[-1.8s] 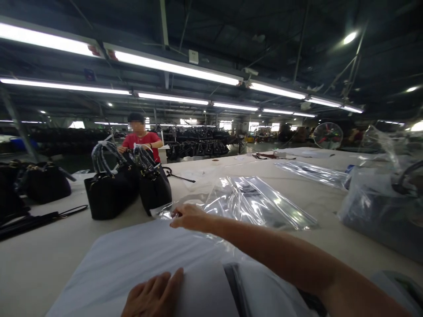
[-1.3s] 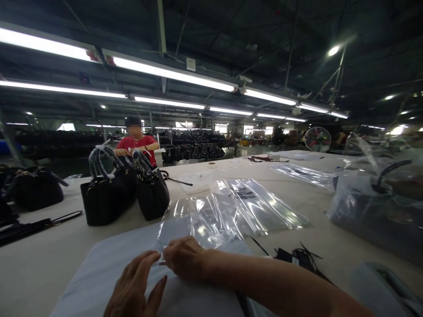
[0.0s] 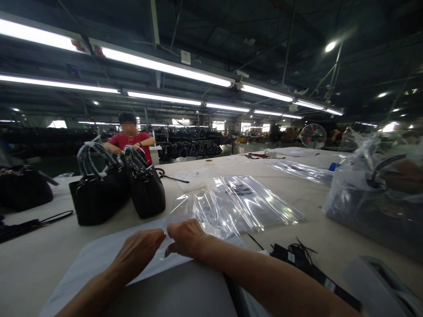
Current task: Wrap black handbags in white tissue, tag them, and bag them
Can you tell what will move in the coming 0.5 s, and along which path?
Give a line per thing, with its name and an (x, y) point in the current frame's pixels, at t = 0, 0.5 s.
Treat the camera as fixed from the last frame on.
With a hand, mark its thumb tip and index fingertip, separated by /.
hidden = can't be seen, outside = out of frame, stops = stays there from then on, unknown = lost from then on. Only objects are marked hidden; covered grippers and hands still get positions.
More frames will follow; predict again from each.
left hand: (163, 234)/(157, 251) (153, 236)/(150, 248)
right hand: (163, 257)/(167, 236) (166, 235)/(170, 234)

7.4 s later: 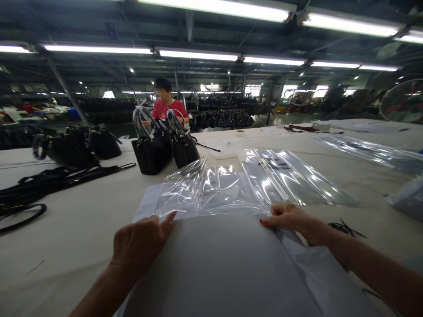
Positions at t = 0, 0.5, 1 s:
left hand: (171, 216)/(156, 234) (179, 212)/(160, 231) (177, 214)/(159, 231)
right hand: (260, 221)/(281, 220) (260, 221)/(252, 199) (186, 224)/(188, 214)

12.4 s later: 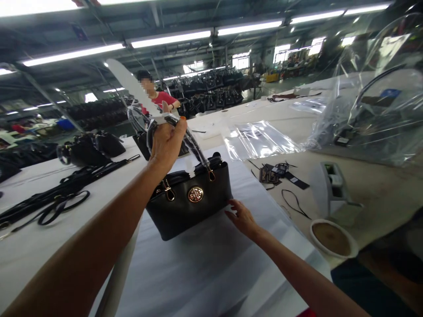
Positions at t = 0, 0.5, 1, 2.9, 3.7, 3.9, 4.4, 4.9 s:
black handbag with gold emblem: (192, 201) (197, 193) (194, 193) (194, 193) (183, 186) (181, 185) (173, 212) (176, 211)
white tissue sheet: (211, 255) (211, 255) (211, 255) (206, 202) (166, 203) (161, 204) (130, 234) (142, 226)
left hand: (186, 119)/(185, 115) (184, 125)/(175, 114) (194, 180)/(179, 163) (191, 182)/(192, 185) (180, 132)/(170, 127) (178, 127)/(171, 131) (170, 139)/(166, 140) (191, 212)/(191, 196)
right hand: (227, 212)/(226, 203) (231, 210)/(229, 201) (252, 252)/(247, 242) (256, 256)/(249, 254) (199, 183)/(200, 190) (199, 180)/(201, 189) (176, 181)/(187, 186) (168, 172)/(177, 174)

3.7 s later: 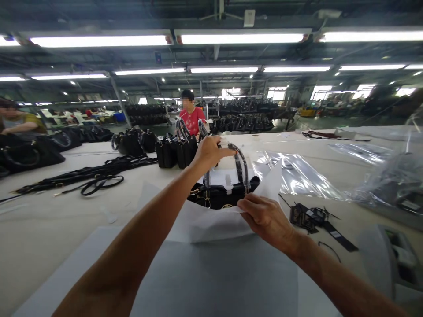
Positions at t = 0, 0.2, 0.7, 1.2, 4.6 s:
black handbag with gold emblem: (221, 203) (221, 202) (219, 230) (215, 229) (210, 294)
white tissue sheet: (218, 220) (218, 221) (213, 248) (205, 238) outside
left hand: (235, 152)/(226, 145) (236, 147)/(226, 149) (240, 161)/(229, 159) (234, 236)/(235, 218) (210, 263)/(206, 233)
right hand: (243, 207)/(241, 214) (246, 204)/(245, 214) (239, 202)/(242, 209) (224, 189)/(229, 193) (188, 254)/(191, 246)

